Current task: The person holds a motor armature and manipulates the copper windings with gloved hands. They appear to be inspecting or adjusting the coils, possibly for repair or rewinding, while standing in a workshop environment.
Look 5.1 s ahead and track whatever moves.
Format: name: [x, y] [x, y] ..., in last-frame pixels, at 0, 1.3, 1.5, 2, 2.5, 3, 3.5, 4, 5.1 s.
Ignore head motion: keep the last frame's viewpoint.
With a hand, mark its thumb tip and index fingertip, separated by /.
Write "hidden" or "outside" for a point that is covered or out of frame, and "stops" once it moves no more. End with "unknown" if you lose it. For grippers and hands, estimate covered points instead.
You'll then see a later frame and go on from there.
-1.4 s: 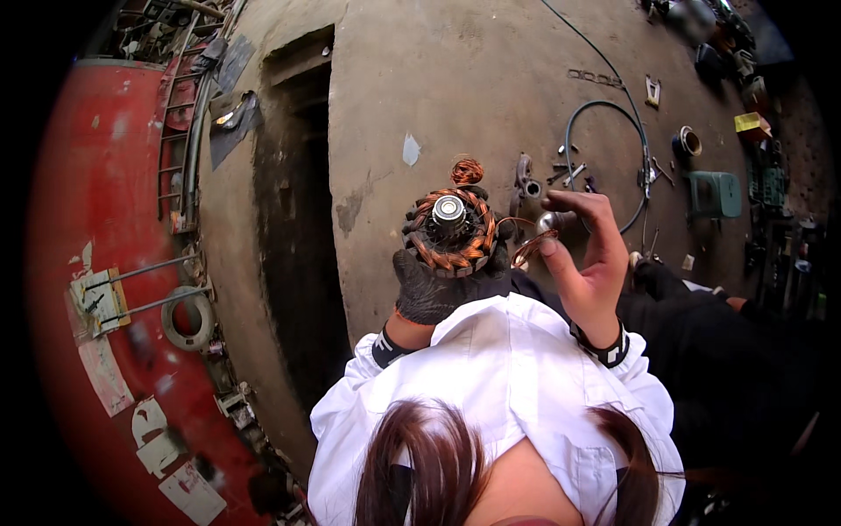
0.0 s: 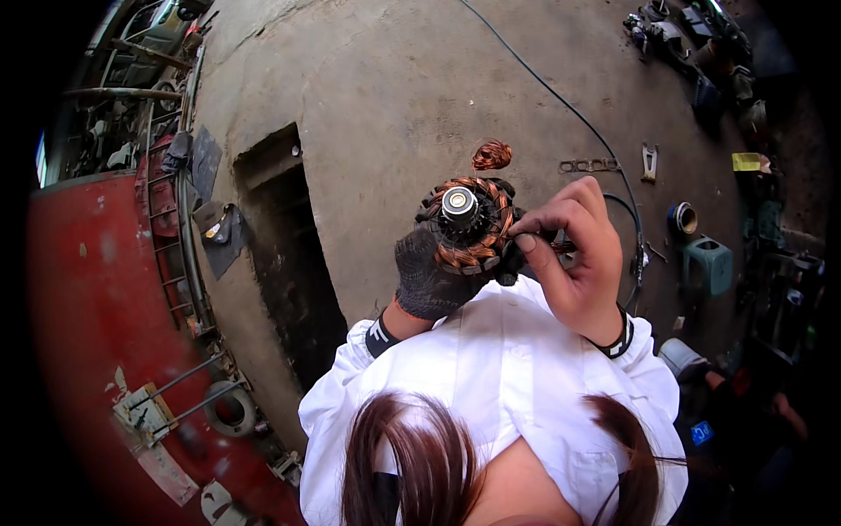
copper-wound motor armature: [467, 225] outside outside outside outside outside outside outside outside
left hand: [474, 243]/[491, 205] [607, 15]/[607, 3] [619, 22]/outside outside [649, 2]/outside [649, 5]/outside [645, 17]/outside outside [641, 15]/outside
right hand: [522, 242]/[522, 232] outside outside outside outside outside outside outside outside

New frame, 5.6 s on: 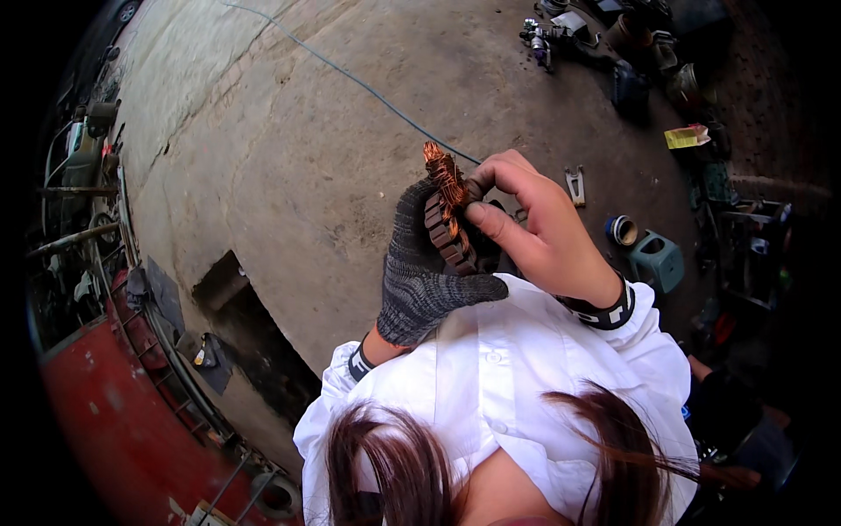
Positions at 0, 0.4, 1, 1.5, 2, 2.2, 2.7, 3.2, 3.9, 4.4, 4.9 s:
copper-wound motor armature: [457, 229] [457, 228] [461, 226] [492, 211] [449, 149] [370, 100] [218, 60] [174, 53] [145, 40] [121, 52] [117, 55]
left hand: [500, 293]/[443, 179] [499, 288]/[437, 175] [506, 284]/[442, 176] [539, 263]/[478, 157] [472, 189]/[447, 114] [395, 134]/[384, 76] [236, 60]/[226, 44] [196, 45]/[177, 48] [155, 32]/[147, 46] [122, 49]/[128, 49] [121, 50]/[121, 50]
right hand: [473, 215]/[477, 193] [465, 196]/[465, 193] [477, 201]/[479, 180] [529, 225]/[533, 176] [473, 191]/[468, 143] [389, 137]/[367, 90] [232, 37]/[223, 23] [174, 37]/[171, 34] [146, 26]/[148, 27] [123, 43]/[124, 42] [116, 50]/[119, 48]

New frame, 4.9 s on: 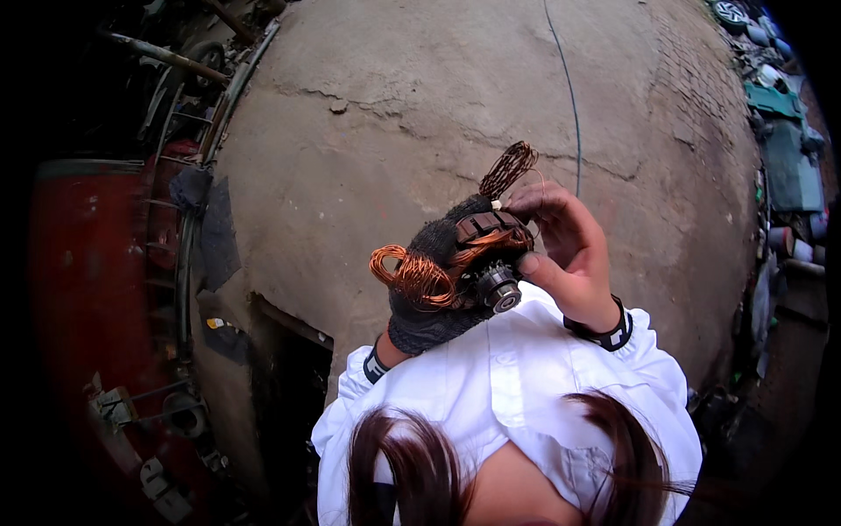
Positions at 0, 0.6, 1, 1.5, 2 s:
copper-wound motor armature: [490, 258] outside outside outside outside
left hand: [520, 291]/[509, 228] outside outside outside outside
right hand: [516, 266]/[515, 203] outside outside outside outside

